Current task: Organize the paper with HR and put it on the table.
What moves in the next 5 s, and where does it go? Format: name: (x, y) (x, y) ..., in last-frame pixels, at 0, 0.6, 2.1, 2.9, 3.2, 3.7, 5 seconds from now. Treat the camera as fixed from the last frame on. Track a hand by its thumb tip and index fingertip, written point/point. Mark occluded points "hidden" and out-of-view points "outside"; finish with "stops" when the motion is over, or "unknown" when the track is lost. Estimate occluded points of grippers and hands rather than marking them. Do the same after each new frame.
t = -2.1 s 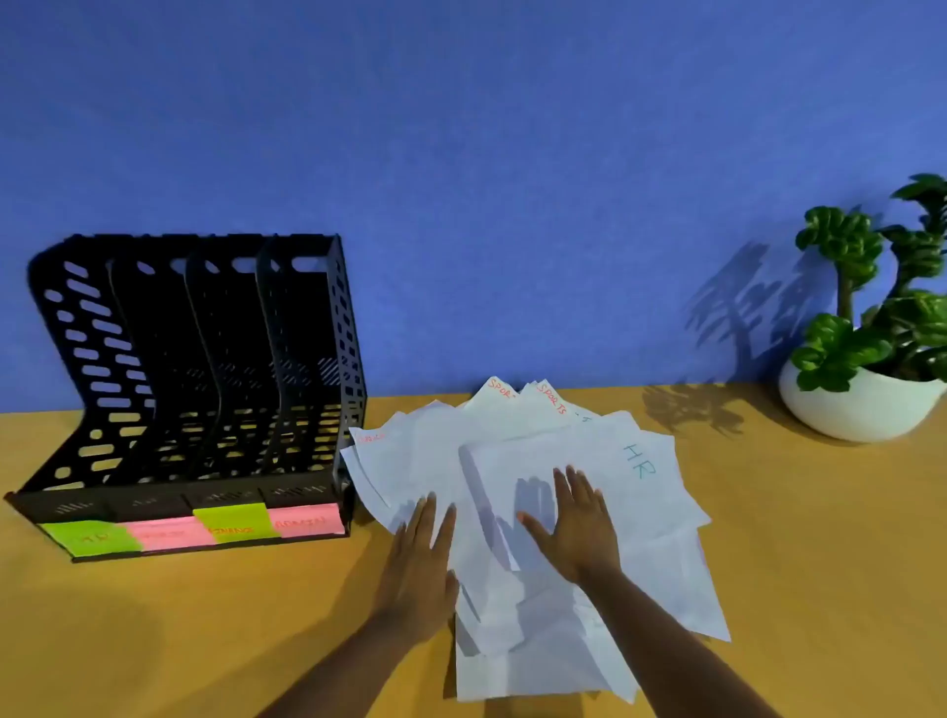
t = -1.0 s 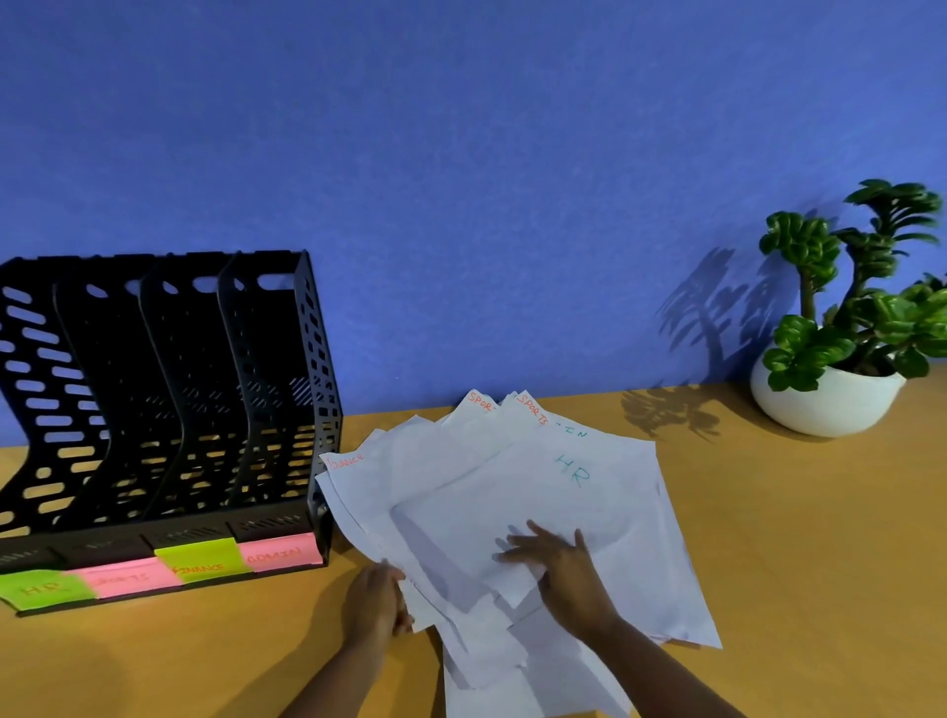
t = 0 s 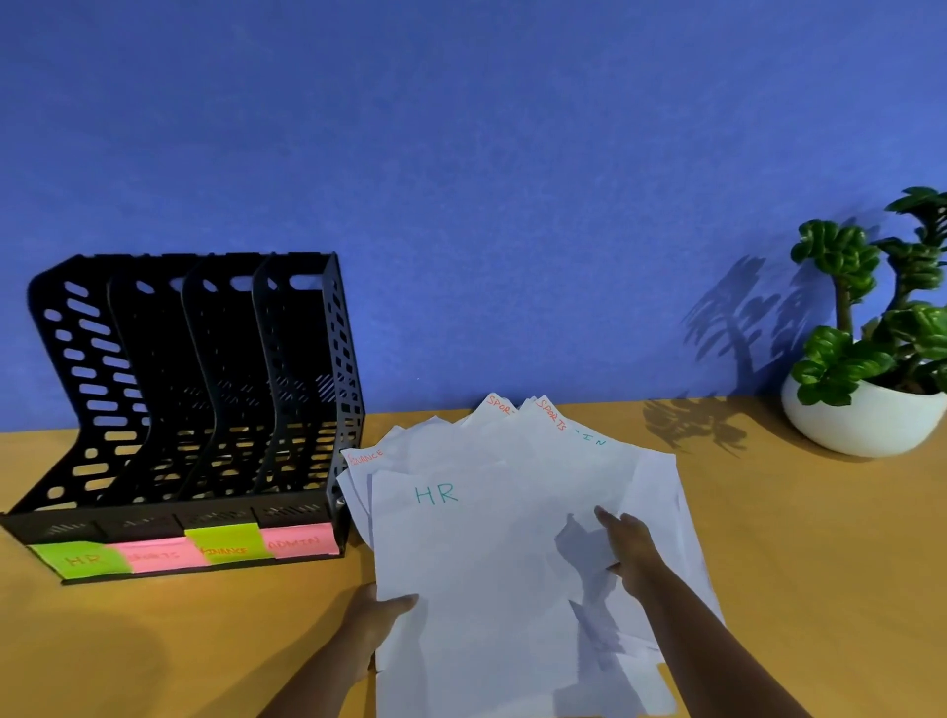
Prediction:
white sheet marked HR: (476, 589) (476, 586) (475, 586) (469, 584) (449, 612) hidden hidden
white sheet marked HR: hidden hidden (680, 566) (668, 427) (553, 467) (477, 589) (488, 564)
pile of mixed white papers: (562, 496) (561, 490) (591, 559) stops
left hand: (417, 600)/(405, 587) (417, 598)/(410, 590) (415, 597)/(409, 590) (414, 585)/(409, 582) (394, 561)/(396, 565) (419, 591)/(412, 580) (423, 563)/(422, 556)
right hand: (594, 509)/(610, 518) (623, 485)/(629, 503) (715, 513)/(711, 469) (784, 400)/(775, 369) (654, 481)/(639, 488) (563, 565)/(550, 588) (783, 461)/(779, 453)

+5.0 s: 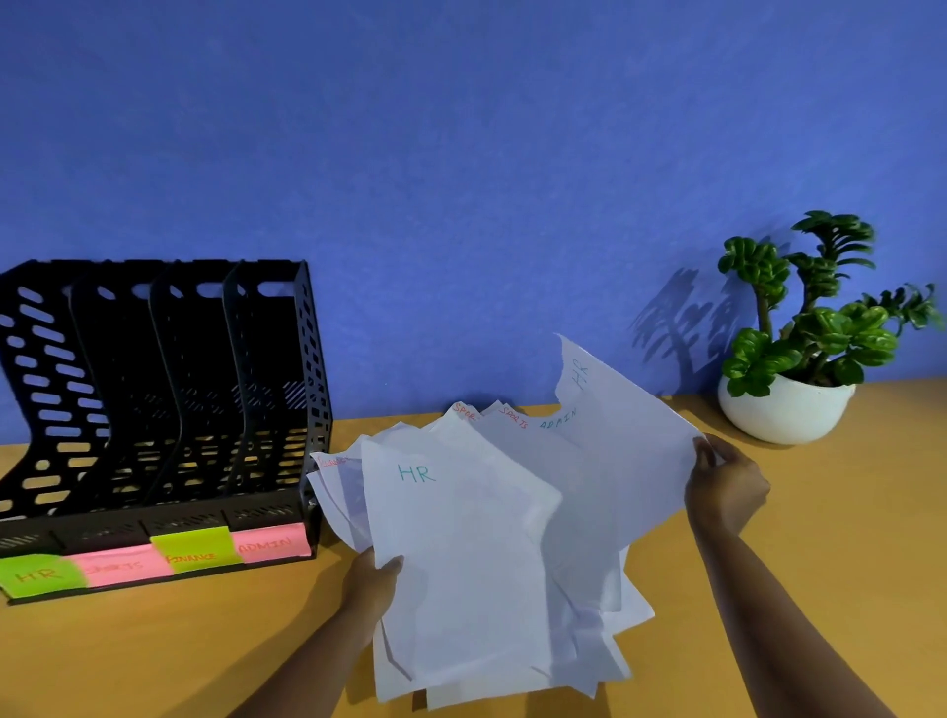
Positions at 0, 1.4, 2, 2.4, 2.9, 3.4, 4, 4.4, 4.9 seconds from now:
white papers marked HR: (629, 444) (466, 579) (464, 572) (461, 573) (459, 569) (445, 549) (412, 551) (452, 470) (470, 468)
white sheet marked SPORTS: hidden hidden (614, 531) (648, 510) (661, 457) (633, 429) (572, 569) (554, 568) (554, 568)
left hand: (395, 558)/(394, 553) (392, 584)/(384, 572) (391, 574)/(385, 566) (388, 579)/(385, 573) (386, 566)/(382, 560) (371, 554)/(368, 538) (328, 526)/(326, 532) (395, 484)/(396, 469) (416, 479)/(413, 463)
right hand: (714, 441)/(711, 436) (596, 536)/(581, 543) (609, 520)/(621, 534) (699, 468)/(696, 469) (738, 432)/(735, 434) (725, 408)/(725, 409) (624, 493)/(634, 494) (493, 483)/(502, 468) (507, 469)/(514, 460)

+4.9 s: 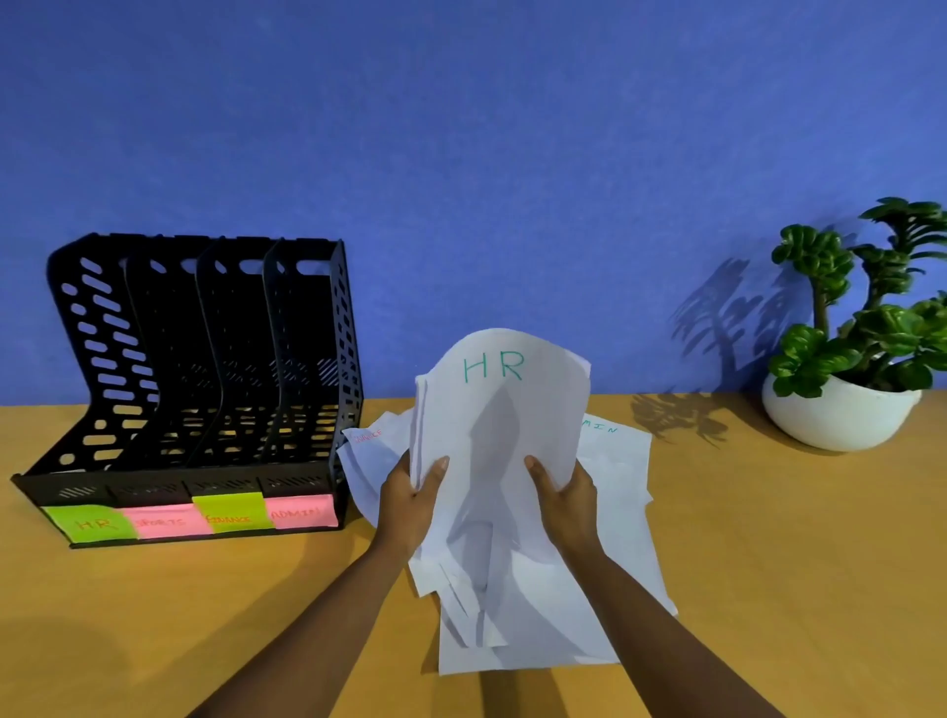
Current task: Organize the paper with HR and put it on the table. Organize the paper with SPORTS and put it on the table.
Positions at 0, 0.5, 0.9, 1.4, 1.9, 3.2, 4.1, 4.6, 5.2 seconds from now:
white papers marked HR: (496, 452) (427, 535) (311, 648) (201, 694) (153, 716) (147, 667) stops
white sheet marked SPORTS: (577, 570) (577, 570) (577, 570) (577, 570) (577, 570) (537, 551) (438, 590) (438, 579) (440, 575)
left hand: (442, 460)/(439, 444) (358, 471)/(354, 481) (240, 584)/(217, 583) (221, 602)/(191, 579) (294, 674)/(265, 599) (362, 552)/(373, 565) (361, 590)/(357, 592) (374, 569)/(364, 579) (371, 571)/(368, 576)
right hand: (533, 456)/(541, 448) (482, 480)/(479, 474) (376, 604)/(386, 596) (301, 616)/(308, 596) (313, 586)/(311, 577) (615, 541)/(624, 535) (557, 480)/(559, 492) (553, 454)/(560, 467) (545, 446)/(556, 453)

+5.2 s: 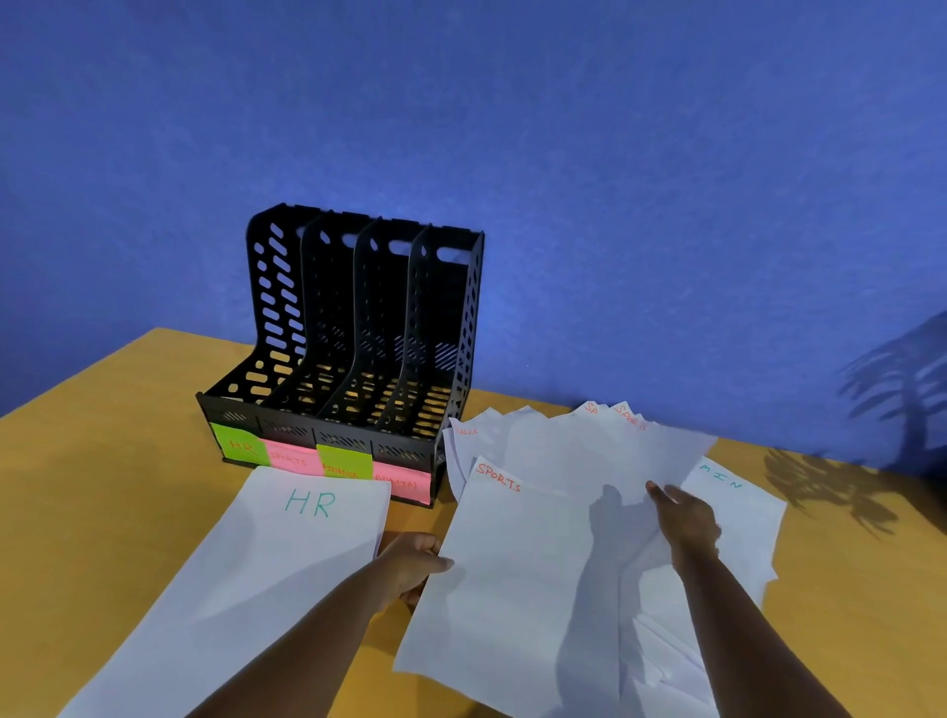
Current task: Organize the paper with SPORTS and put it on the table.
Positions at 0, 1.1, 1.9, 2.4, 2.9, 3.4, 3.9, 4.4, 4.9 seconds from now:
white sheet marked SPORTS: (521, 585) (513, 632) hidden hidden hidden hidden hidden hidden hidden
white sheet marked SPORTS: (644, 466) (572, 490) (507, 580) (505, 579) (511, 588) (498, 619) hidden hidden hidden
white papers marked SPORTS: hidden hidden hidden (616, 454) (723, 352) (611, 494) (531, 605) (592, 576) (610, 594)
pile of mixed white papers: (577, 466) (577, 466) (577, 466) (577, 466) (577, 466) (577, 466) (577, 466) (577, 466) (568, 435)
left hand: (453, 558)/(449, 561) (446, 541)/(448, 552) (458, 556)/(451, 541) (462, 561)/(453, 544) (464, 554)/(457, 545) (445, 506)/(442, 523) (481, 553)/(473, 536) (475, 507)/(477, 499) (530, 515)/(541, 482)
right hand: (656, 483)/(665, 492) (664, 475)/(671, 459) (658, 495)/(669, 501) (657, 471)/(662, 475) (815, 350)/(787, 343) (697, 470)/(697, 463) (607, 549)/(627, 545) (641, 563)/(656, 575) (653, 604)/(673, 612)

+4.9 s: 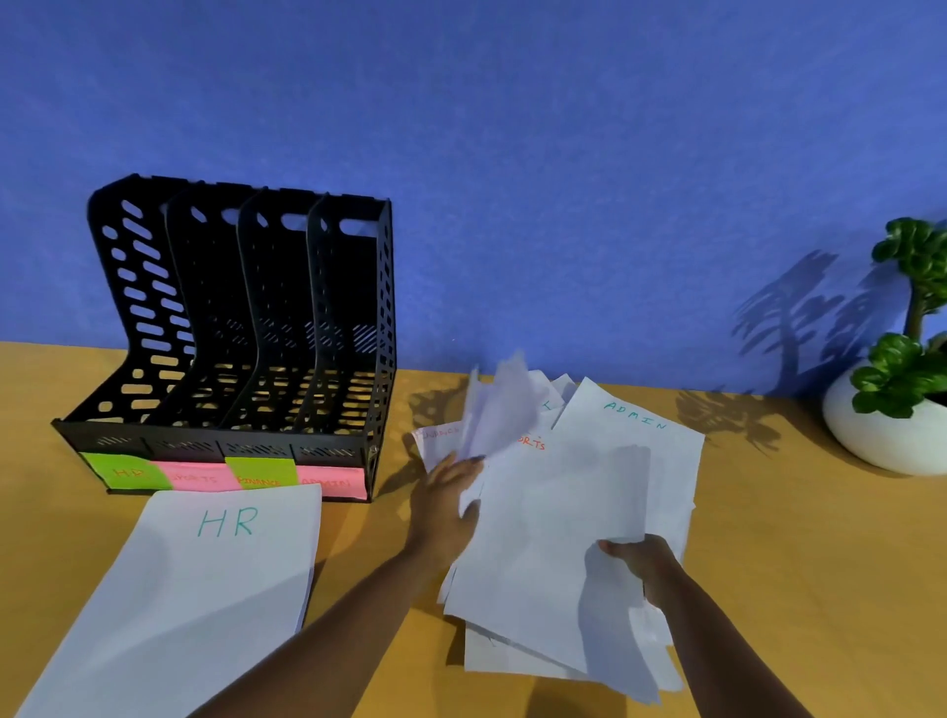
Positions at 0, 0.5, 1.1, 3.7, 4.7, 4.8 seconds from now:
white papers marked SPORTS: (555, 551) (551, 554) (560, 554) (591, 514) (545, 519) (542, 518)
white sheet marked FINANCE: hidden hidden hidden (468, 420) (502, 304) (528, 304)
pile of mixed white papers: (503, 415) (511, 432) (528, 412) (524, 421) (524, 642) (524, 642)
left hand: (472, 493)/(480, 457) (479, 514)/(498, 480) (496, 526)/(512, 462) (498, 489)/(502, 502) (472, 269)/(476, 295) (474, 260)/(481, 288)
right hand: (594, 553)/(611, 555) (595, 548)/(612, 551) (597, 552)/(609, 553) (613, 545)/(625, 552) (605, 533)/(616, 537) (604, 522)/(613, 525)

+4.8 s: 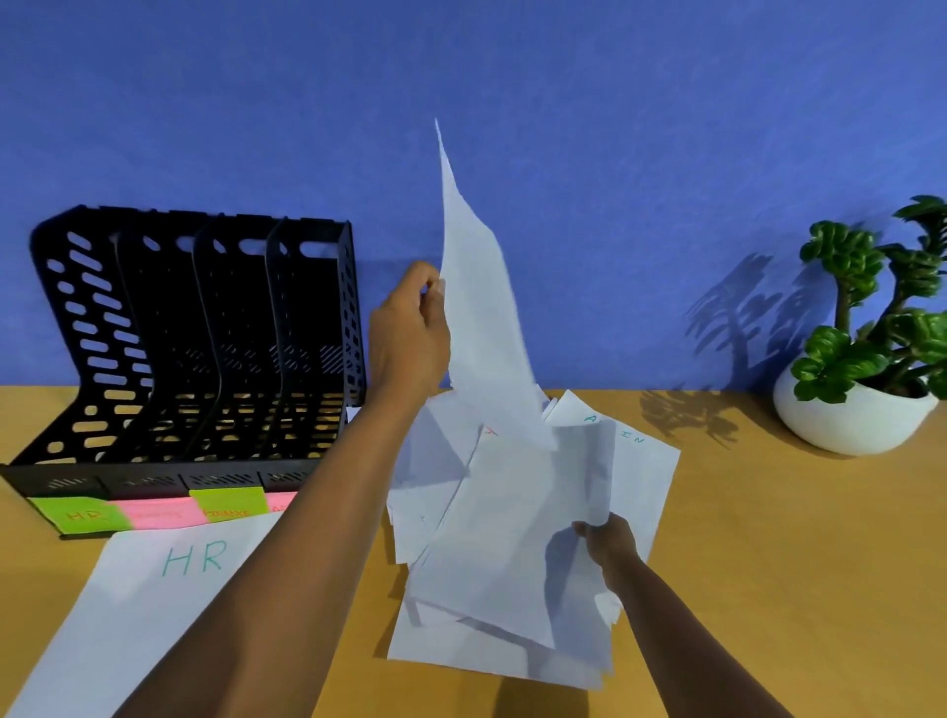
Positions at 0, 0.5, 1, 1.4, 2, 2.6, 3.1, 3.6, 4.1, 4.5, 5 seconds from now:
white papers marked SPORTS: (518, 526) (603, 473) (594, 472) (668, 421) (542, 520) (551, 521) (561, 514) (550, 520) (525, 529) hidden hidden
white sheet marked FINANCE: (485, 318) (507, 496) (489, 504) (475, 513) (464, 461) (464, 461) (476, 437) (465, 455) hidden hidden hidden
white sheet marked SPORTS: hidden hidden hidden hidden hidden hidden (443, 471) (413, 493) (450, 358) (492, 501) (486, 501)
pile of mixed white papers: (444, 481) (444, 481) (444, 481) (444, 481) (444, 481) (461, 545) (488, 536) (466, 537) (626, 480) stops
left hand: (431, 278)/(439, 305) (424, 461)/(429, 473) (417, 468)/(421, 481) (415, 502)/(419, 502) (404, 512)/(412, 507) (434, 512)/(447, 523) (451, 475)/(443, 466) (412, 446)/(401, 459) (445, 309)/(451, 326) (431, 437)/(435, 431) (441, 447)/(401, 414)
right hand: (577, 524)/(586, 526) (579, 494)/(568, 487) (568, 477)/(573, 474) (718, 463)/(725, 460) (600, 546)/(601, 546) (599, 546)/(602, 546) (597, 546)/(600, 548) (599, 547)/(603, 549) (579, 533)/(574, 532) (553, 494)/(556, 500) (548, 462)/(550, 458)

